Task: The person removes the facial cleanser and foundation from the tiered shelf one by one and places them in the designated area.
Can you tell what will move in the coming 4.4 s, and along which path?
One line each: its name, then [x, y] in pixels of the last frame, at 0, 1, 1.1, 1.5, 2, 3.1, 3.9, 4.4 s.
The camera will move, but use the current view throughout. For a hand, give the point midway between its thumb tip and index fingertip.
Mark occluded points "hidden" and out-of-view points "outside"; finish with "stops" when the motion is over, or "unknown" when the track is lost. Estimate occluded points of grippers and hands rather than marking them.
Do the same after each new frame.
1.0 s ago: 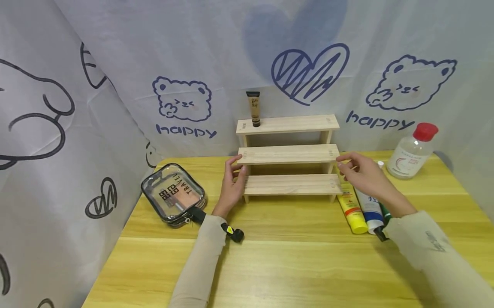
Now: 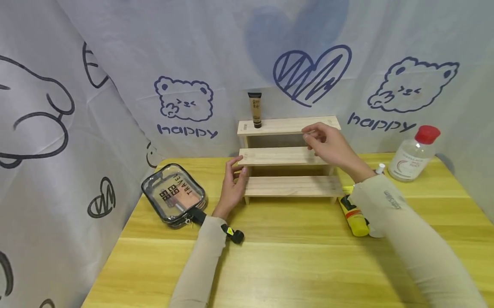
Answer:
beige foundation tube with black cap: [255, 110] [255, 110] [255, 110] [255, 110] [256, 110] [268, 112] [285, 124] [301, 142]
right hand: [299, 135] [273, 117] [272, 116] [265, 111] [256, 107] [267, 111] [283, 122] [297, 138]

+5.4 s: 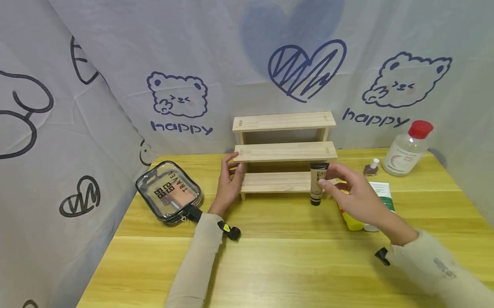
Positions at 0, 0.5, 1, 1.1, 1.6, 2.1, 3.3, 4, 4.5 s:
beige foundation tube with black cap: [317, 184] [325, 198] [341, 213] [344, 217] [353, 230] [358, 238] [367, 255] stops
right hand: [313, 178] [321, 192] [337, 206] [339, 209] [345, 221] [349, 228] [356, 240] [356, 238] [360, 233]

